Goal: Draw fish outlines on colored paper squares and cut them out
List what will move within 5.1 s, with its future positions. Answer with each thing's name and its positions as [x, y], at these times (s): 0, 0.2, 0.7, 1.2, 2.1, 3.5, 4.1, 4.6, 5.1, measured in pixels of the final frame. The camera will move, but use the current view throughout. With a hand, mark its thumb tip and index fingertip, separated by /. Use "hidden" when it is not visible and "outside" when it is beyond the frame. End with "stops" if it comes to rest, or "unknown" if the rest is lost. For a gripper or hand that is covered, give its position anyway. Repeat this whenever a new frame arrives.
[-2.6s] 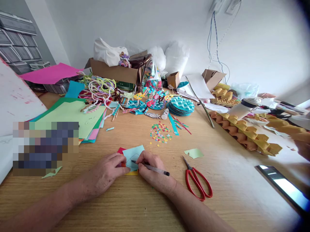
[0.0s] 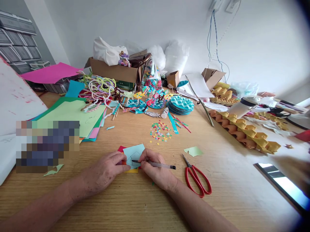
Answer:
clear pen with black tip: [155, 164] [150, 167] [148, 168] [148, 168] [148, 169] [155, 164] [158, 161] [163, 153] [158, 160]
right hand: [143, 164]/[140, 165] [138, 166]/[137, 166] [137, 168]/[134, 167] [137, 168]/[134, 168] [137, 168]/[134, 168] [143, 161]/[140, 160] [144, 157]/[143, 157] [150, 149]/[149, 149] [145, 159]/[143, 157]

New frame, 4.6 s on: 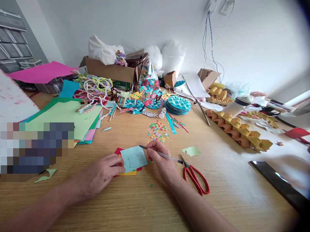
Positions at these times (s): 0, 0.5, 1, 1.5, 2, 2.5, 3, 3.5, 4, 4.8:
clear pen with black tip: [161, 155] [156, 162] [150, 167] stops
right hand: [148, 150]/[147, 150] [143, 161]/[141, 159] [139, 166]/[136, 167] stops

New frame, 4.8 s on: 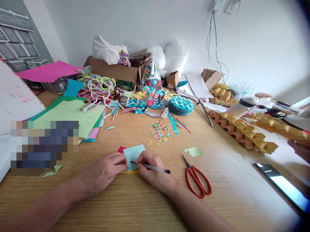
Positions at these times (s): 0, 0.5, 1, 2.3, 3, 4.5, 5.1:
clear pen with black tip: [151, 167] [151, 167] [151, 167] [151, 167] [151, 166] [130, 140] [140, 154]
left hand: [121, 168]/[129, 174] [121, 167]/[130, 174] [122, 167]/[131, 174] [121, 168]/[129, 173] [122, 167]/[130, 173] [135, 153]/[130, 138] [146, 167]/[142, 146]
right hand: [140, 165]/[137, 167] [140, 165]/[138, 167] [140, 165]/[138, 167] [140, 165]/[138, 166] [141, 164]/[139, 165] [144, 155]/[139, 154] [140, 160]/[142, 163]

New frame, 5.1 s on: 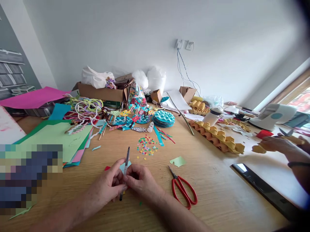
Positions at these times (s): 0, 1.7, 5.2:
clear pen with black tip: [125, 171] [125, 170] [130, 162]
left hand: [130, 184]/[128, 162] [108, 122]/[108, 119] unknown
right hand: [125, 178]/[127, 180] [129, 181]/[127, 177] [128, 168]/[130, 169]

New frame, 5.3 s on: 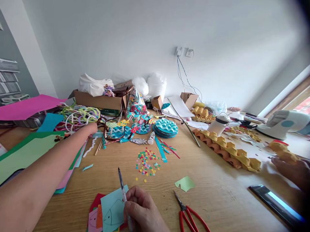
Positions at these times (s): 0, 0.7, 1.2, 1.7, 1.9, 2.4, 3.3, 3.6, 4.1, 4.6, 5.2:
clear pen with black tip: [124, 197] [124, 201] [146, 177] [164, 166] [164, 174] [182, 175] [191, 196] stops
red pen and black pencil bunch: hidden [94, 121] [92, 125] [153, 175] [159, 178] [179, 171] [186, 188] stops
short wooden stick: hidden hidden hidden hidden hidden hidden [119, 181] [119, 192] [112, 192] [96, 151] [96, 148]
left hand: [103, 129]/[102, 127] [96, 125]/[94, 122] [83, 126]/[89, 126] [152, 175]/[150, 175] [158, 181]/[156, 179] [129, 145]/[133, 151] [105, 174]/[117, 164] [105, 176]/[117, 169] [108, 176]/[117, 172] [104, 139]/[105, 138] [107, 138]/[107, 135]
right hand: [122, 204]/[126, 201] [122, 203]/[126, 202] [145, 183]/[146, 183] [169, 181]/[168, 174] [167, 188]/[165, 177] [187, 182]/[186, 186] [146, 191]/[144, 182] [122, 187]/[125, 181] [128, 182]/[126, 183] [121, 231]/[108, 231] [121, 229]/[109, 231]

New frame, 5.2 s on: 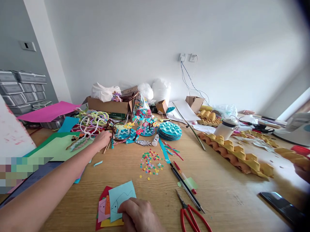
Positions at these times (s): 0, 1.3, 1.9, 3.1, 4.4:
teal pencil: hidden [107, 139] [100, 154] [188, 176] [193, 190]
left hand: [114, 139]/[115, 136] [105, 143]/[104, 139] [71, 168]/[69, 166] [114, 189]/[120, 190] [107, 181]/[114, 182]
right hand: [126, 216]/[115, 217] [124, 220]/[115, 220] [122, 217]/[115, 202] [195, 184]/[192, 185] [152, 198]/[144, 186]

